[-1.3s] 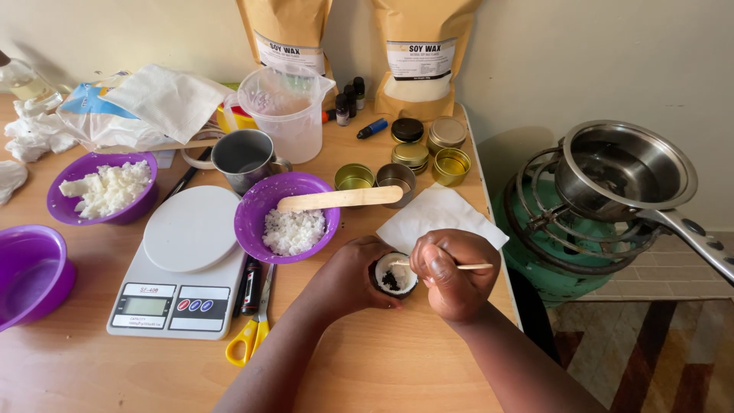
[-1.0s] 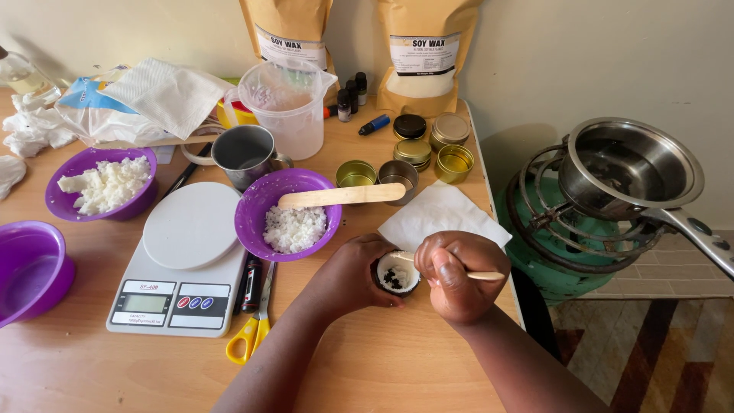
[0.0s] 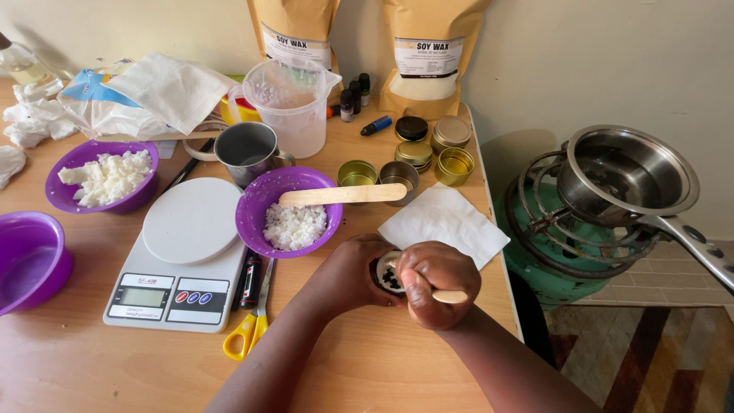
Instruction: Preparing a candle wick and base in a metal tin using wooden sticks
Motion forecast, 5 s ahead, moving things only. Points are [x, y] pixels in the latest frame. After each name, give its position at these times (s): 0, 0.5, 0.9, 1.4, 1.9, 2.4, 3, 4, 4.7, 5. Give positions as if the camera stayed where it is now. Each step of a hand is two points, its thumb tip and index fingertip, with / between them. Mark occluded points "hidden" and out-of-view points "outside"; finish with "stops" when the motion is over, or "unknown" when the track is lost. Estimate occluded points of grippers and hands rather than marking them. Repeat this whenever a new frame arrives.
thin wooden craft stick: [424, 281] [424, 272] [424, 265] [427, 249] [445, 264] [443, 268] [427, 276] [419, 249] [442, 257] [446, 257]
right hand: [405, 266]/[421, 297] [404, 253]/[421, 285] [404, 246]/[425, 276] [409, 225]/[423, 260] [432, 242]/[445, 278] [429, 251]/[443, 286] [405, 265]/[422, 289] [399, 230]/[421, 261] [430, 239]/[451, 270] [437, 240]/[452, 271]

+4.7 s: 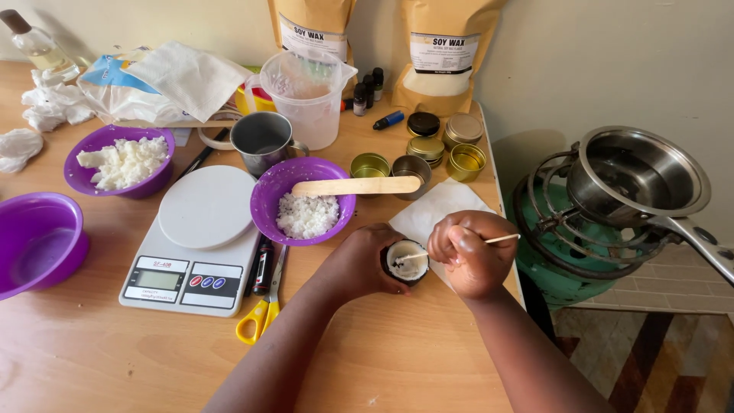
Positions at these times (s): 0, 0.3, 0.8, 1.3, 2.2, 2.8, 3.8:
thin wooden craft stick: [458, 248] [461, 249] [444, 267] [435, 253] [469, 246] [453, 257] [441, 242]
left hand: [412, 299]/[407, 245] [411, 298]/[407, 245] [409, 297]/[408, 245] [408, 295]/[407, 245] [398, 289]/[405, 238] [407, 294]/[405, 247] [405, 296]/[404, 250]
right hand: [447, 230]/[465, 261] [453, 231]/[467, 263] [427, 258]/[438, 284] [411, 238]/[428, 267] [465, 223]/[477, 261] [440, 240]/[453, 273] [420, 230]/[441, 257]

